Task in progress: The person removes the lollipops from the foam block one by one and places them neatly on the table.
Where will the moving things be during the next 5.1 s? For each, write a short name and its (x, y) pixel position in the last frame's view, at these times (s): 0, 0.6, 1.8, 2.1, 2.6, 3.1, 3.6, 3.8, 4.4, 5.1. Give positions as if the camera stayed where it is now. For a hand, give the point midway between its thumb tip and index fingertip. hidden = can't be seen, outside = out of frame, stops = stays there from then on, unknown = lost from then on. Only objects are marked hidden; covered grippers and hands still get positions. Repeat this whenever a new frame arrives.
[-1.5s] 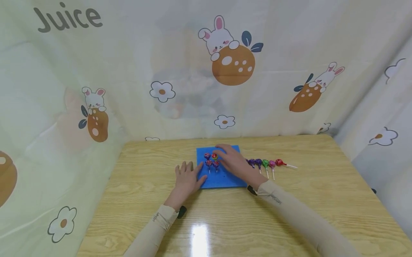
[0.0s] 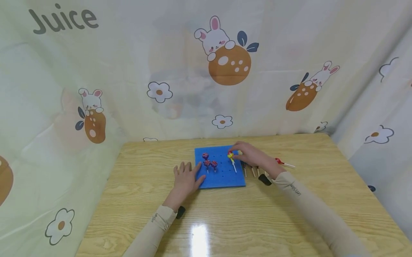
yellow lollipop: (231, 156) (261, 155) (284, 160) (282, 163) (281, 165) (283, 163) (282, 162) (283, 163) (283, 163) hidden
right hand: (237, 155) (265, 152) (287, 158) (286, 161) (285, 164) (287, 162) (286, 161) (286, 160) (283, 159) (270, 154)

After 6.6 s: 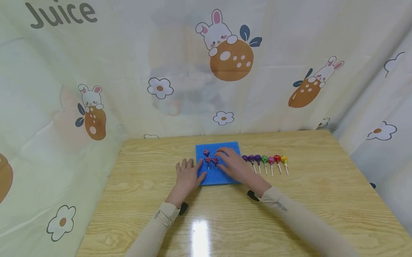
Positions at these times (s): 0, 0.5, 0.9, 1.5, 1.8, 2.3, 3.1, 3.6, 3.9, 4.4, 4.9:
purple lollipop: (215, 161) (215, 161) (217, 159) (223, 162) (227, 161) (234, 162) (251, 162) (261, 161) (269, 161) (283, 158) (293, 161)
right hand: (222, 160) (221, 160) (223, 158) (229, 161) (233, 160) (239, 161) (256, 161) (266, 160) (273, 160) (286, 159) (298, 161)

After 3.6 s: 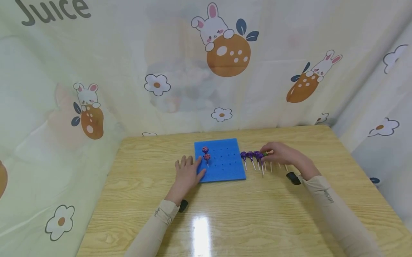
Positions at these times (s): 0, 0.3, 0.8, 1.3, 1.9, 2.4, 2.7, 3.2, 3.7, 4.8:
purple lollipop: (261, 157) (268, 156) (282, 153) (293, 156) (289, 155) stops
right hand: (265, 155) (272, 156) (285, 154) (297, 156) (294, 154) (293, 153) (292, 152) (285, 151) (271, 152) (242, 150)

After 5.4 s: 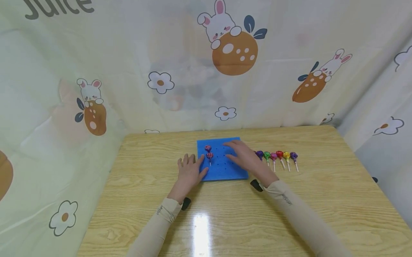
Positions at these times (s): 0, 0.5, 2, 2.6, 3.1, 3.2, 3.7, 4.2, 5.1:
purple lollipop: (208, 148) (208, 148) (218, 150) (225, 152) (240, 151) (242, 151) (253, 153) (267, 154) (303, 157)
right hand: (230, 150) (219, 148) (224, 148) (231, 150) (245, 149) (248, 149) (259, 151) (272, 152) (308, 155)

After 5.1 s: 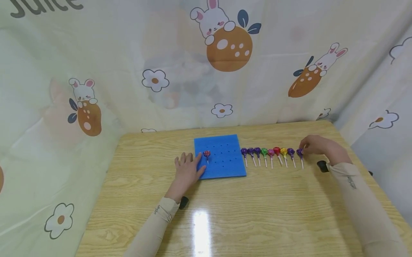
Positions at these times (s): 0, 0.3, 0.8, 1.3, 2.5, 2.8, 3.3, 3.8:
right hand: (305, 150) (302, 149) (302, 146) (297, 145) (265, 148) (258, 151) (245, 153) (230, 154)

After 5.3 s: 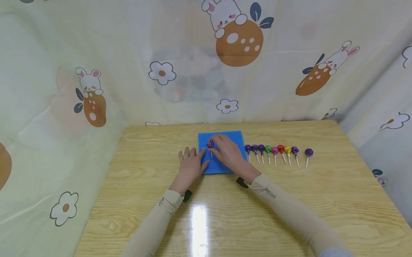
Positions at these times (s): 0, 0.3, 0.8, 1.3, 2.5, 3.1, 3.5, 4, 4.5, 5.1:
purple lollipop: (210, 146) (213, 143) (219, 147) (224, 147) (245, 149) (261, 152) (271, 151) (286, 150) (301, 151) (317, 152)
right hand: (216, 146) (218, 143) (224, 146) (229, 146) (249, 148) (265, 148) (274, 149) (289, 147) (304, 147) (321, 149)

